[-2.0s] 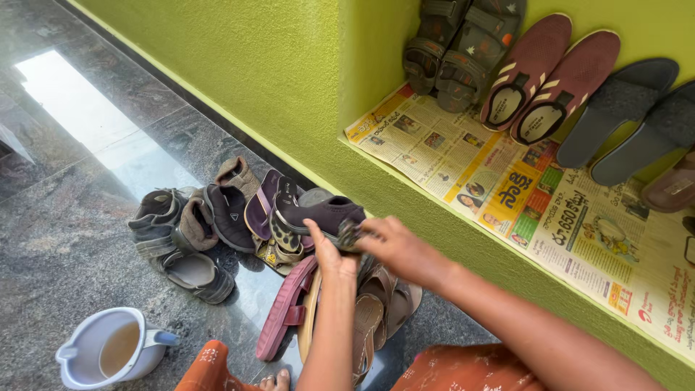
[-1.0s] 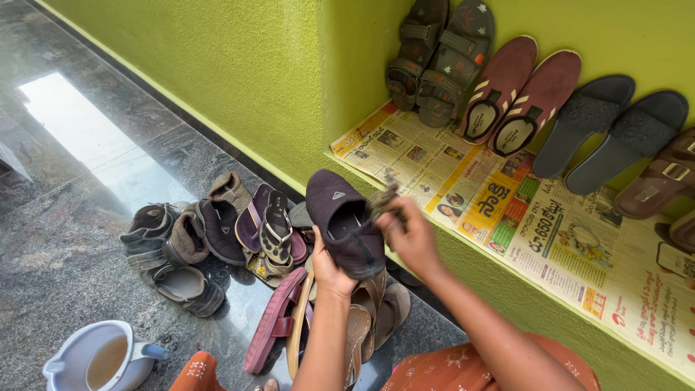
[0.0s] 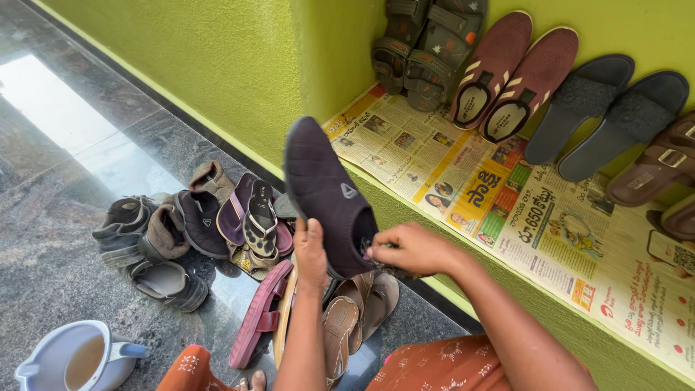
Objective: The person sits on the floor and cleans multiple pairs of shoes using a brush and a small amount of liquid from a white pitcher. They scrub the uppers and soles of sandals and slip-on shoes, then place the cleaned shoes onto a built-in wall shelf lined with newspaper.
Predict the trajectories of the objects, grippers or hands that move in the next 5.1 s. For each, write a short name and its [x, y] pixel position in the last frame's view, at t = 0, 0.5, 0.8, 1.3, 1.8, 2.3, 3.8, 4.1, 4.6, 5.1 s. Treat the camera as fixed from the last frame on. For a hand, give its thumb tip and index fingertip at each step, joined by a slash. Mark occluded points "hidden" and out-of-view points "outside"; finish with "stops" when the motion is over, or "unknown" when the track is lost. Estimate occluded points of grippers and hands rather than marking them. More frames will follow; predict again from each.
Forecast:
dark purple slip-on shoe: [328, 199] [325, 199] [319, 211] [359, 220] [309, 217] [364, 225] [332, 195] [362, 206] [351, 224] [310, 206]
patterned cleaning rag: [371, 250] [398, 205] [358, 217] [394, 178] [377, 234] hidden [335, 251] [388, 176] hidden hidden
left hand: [320, 220]/[322, 206] [295, 227]/[328, 209] [297, 224]/[313, 209] [327, 220]/[354, 215] [287, 227]/[314, 210] [283, 223]/[288, 203] [345, 231]/[354, 233] [354, 244]/[363, 250] [353, 263]/[368, 260] [325, 239]/[337, 240]
right hand: [377, 256]/[386, 265] [401, 186]/[398, 189] [358, 231]/[358, 224] [391, 180]/[389, 176] [376, 226]/[371, 227] [423, 187]/[423, 182] [343, 250]/[340, 241] [396, 171]/[392, 166] [375, 186]/[374, 182] [325, 247]/[328, 243]

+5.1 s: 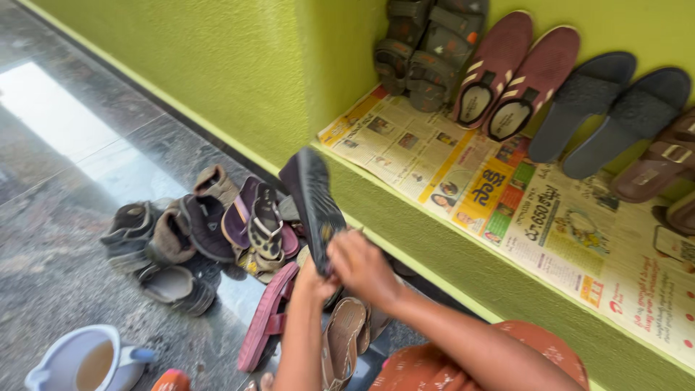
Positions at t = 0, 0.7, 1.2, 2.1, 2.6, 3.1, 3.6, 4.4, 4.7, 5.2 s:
dark purple slip-on shoe: [315, 206] [328, 201] [390, 223] [339, 249] [357, 232] [352, 255] [372, 244] [353, 216] [328, 221] [311, 232]
patterned cleaning rag: hidden [382, 198] [435, 170] [364, 216] [374, 195] [349, 239] [399, 228] [370, 205] [345, 225] [316, 229]
left hand: [330, 239]/[343, 240] [344, 237]/[351, 228] [378, 264]/[387, 259] [335, 223]/[327, 209] [366, 237]/[360, 220] [353, 237]/[354, 227] [365, 257]/[367, 242] [353, 240]/[336, 204] [314, 224]/[317, 210] [314, 226]/[304, 214]
right hand: [332, 247]/[335, 243] [399, 177]/[392, 181] [435, 161]/[422, 168] [366, 203]/[367, 191] [376, 189]/[382, 182] [355, 239]/[357, 230] [383, 207]/[380, 213] [372, 218]/[380, 210] [355, 253]/[355, 242] [329, 248]/[327, 234]

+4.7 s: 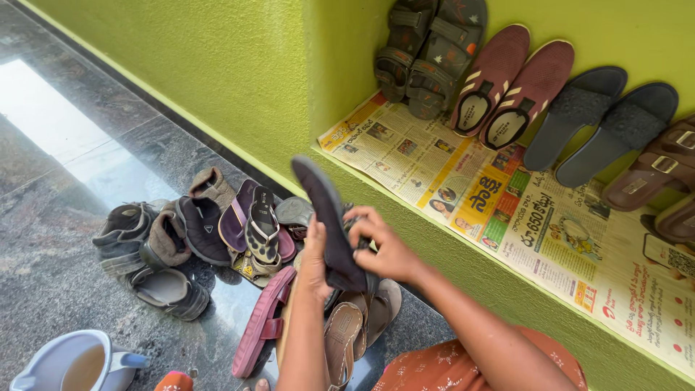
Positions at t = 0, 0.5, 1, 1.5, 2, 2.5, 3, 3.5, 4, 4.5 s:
dark purple slip-on shoe: [331, 223] [312, 234] [358, 246] [373, 256] [374, 224] [583, 189] outside outside outside outside
patterned cleaning rag: [354, 226] [328, 229] [382, 185] [394, 188] [356, 332] stops
left hand: [317, 226]/[320, 211] [317, 228]/[307, 215] [361, 240]/[359, 220] [369, 241]/[367, 229] [371, 257]/[334, 202] [535, 260]/[493, 175] outside outside outside outside
right hand: [359, 255]/[360, 244] [334, 249]/[333, 235] [372, 187]/[374, 176] [401, 193]/[393, 192] [400, 215]/[395, 209] [570, 224]/[585, 164] outside outside outside outside

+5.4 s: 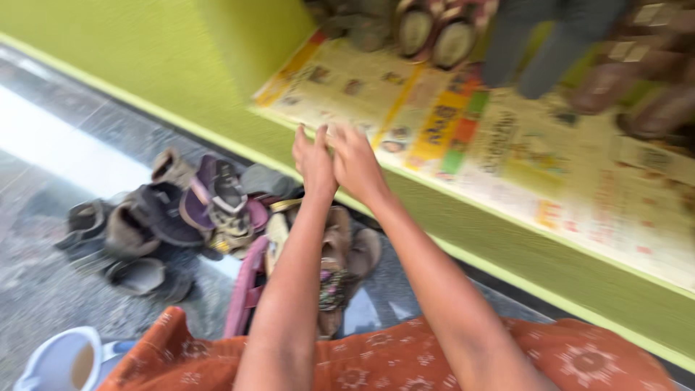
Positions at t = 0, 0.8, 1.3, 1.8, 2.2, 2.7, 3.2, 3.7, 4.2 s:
dark purple slip-on shoe: [168, 215] [168, 215] [168, 215] [165, 208] [208, 150] [268, 152] [301, 186] [289, 177] [277, 152]
patterned cleaning rag: [331, 289] [302, 223] [288, 192] [253, 201] [225, 147] [241, 83] [326, 122] [305, 107] [260, 196]
black patterned flip-flop with pale straps: [228, 193] [213, 187] [226, 187] [247, 194] stops
purple flip-flop: [200, 193] [200, 193] [212, 190] [226, 196] stops
left hand: [330, 130]/[314, 116] [244, 219]/[233, 210] [228, 217]/[209, 214] [200, 226]/[188, 240] [246, 192]/[228, 188] [285, 193]/[262, 147] [292, 227]/[281, 190] [290, 221]/[282, 184] [284, 220]/[265, 186]
right hand: [341, 151]/[329, 132] [338, 245]/[335, 242] [299, 200]/[295, 187] [259, 206]/[253, 185] [255, 156]/[252, 138] [286, 101]/[275, 91] [350, 122]/[331, 116] [343, 127]/[328, 116] [306, 202]/[282, 192]

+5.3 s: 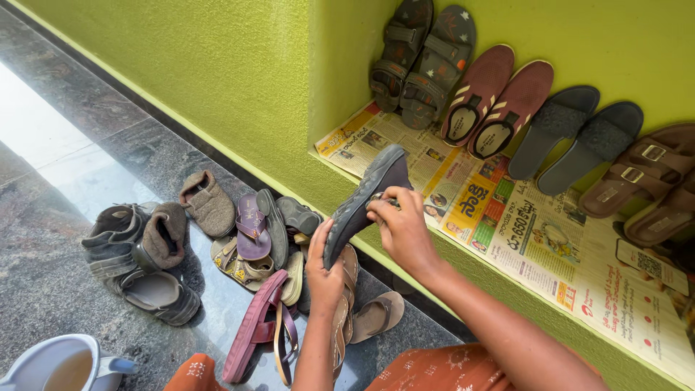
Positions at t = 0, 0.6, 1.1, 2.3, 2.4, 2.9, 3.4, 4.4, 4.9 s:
dark purple slip-on shoe: [367, 203] [367, 207] [383, 205] [357, 259] [352, 262] [346, 260] [346, 257] [327, 258] [348, 250]
patterned cleaning rag: [382, 201] hidden hidden [367, 214] [352, 212] [335, 242] [329, 257] [311, 232] [331, 282]
left hand: [338, 255]/[332, 219] [343, 254]/[338, 221] [347, 261]/[340, 225] [366, 268]/[327, 211] [363, 259]/[316, 211] [343, 246]/[314, 211] [348, 245]/[315, 212] [343, 275]/[314, 245] [345, 284]/[336, 267]
right hand: [374, 213]/[373, 202] [372, 218]/[365, 213] [349, 249]/[342, 242] [379, 234]/[365, 214] [377, 230]/[357, 211] [333, 253]/[329, 241] [329, 261]/[330, 251] [311, 237]/[315, 233] [314, 293]/[323, 282]

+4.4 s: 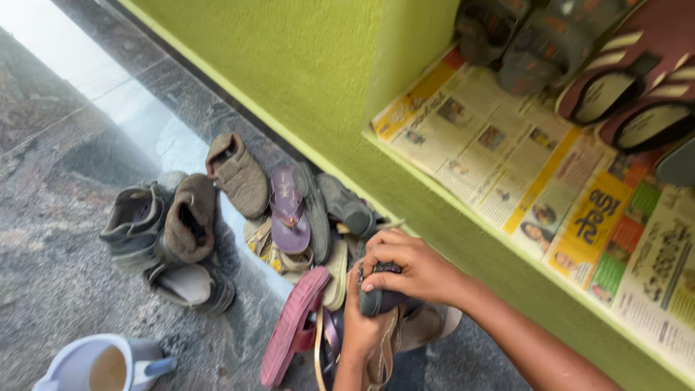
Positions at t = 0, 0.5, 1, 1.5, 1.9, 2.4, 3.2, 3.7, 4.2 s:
dark purple slip-on shoe: [382, 289] [410, 281] [491, 340] [462, 322] [545, 371] [486, 337] [467, 317] [453, 321] [439, 375]
patterned cleaning rag: [367, 274] [403, 374] outside outside [681, 305] [600, 330] [501, 360] [561, 324] outside
left hand: [401, 304]/[362, 259] [406, 326]/[394, 301] [437, 374]/[449, 347] [438, 364]/[423, 316] outside/[495, 343] [450, 362]/[459, 326] [438, 352]/[438, 315] [422, 354]/[432, 323] [391, 362]/[413, 316]
right hand: [368, 285]/[372, 273] outside/[393, 387] outside outside outside [536, 349]/[533, 348] [497, 373]/[502, 358] [540, 339]/[539, 308] outside

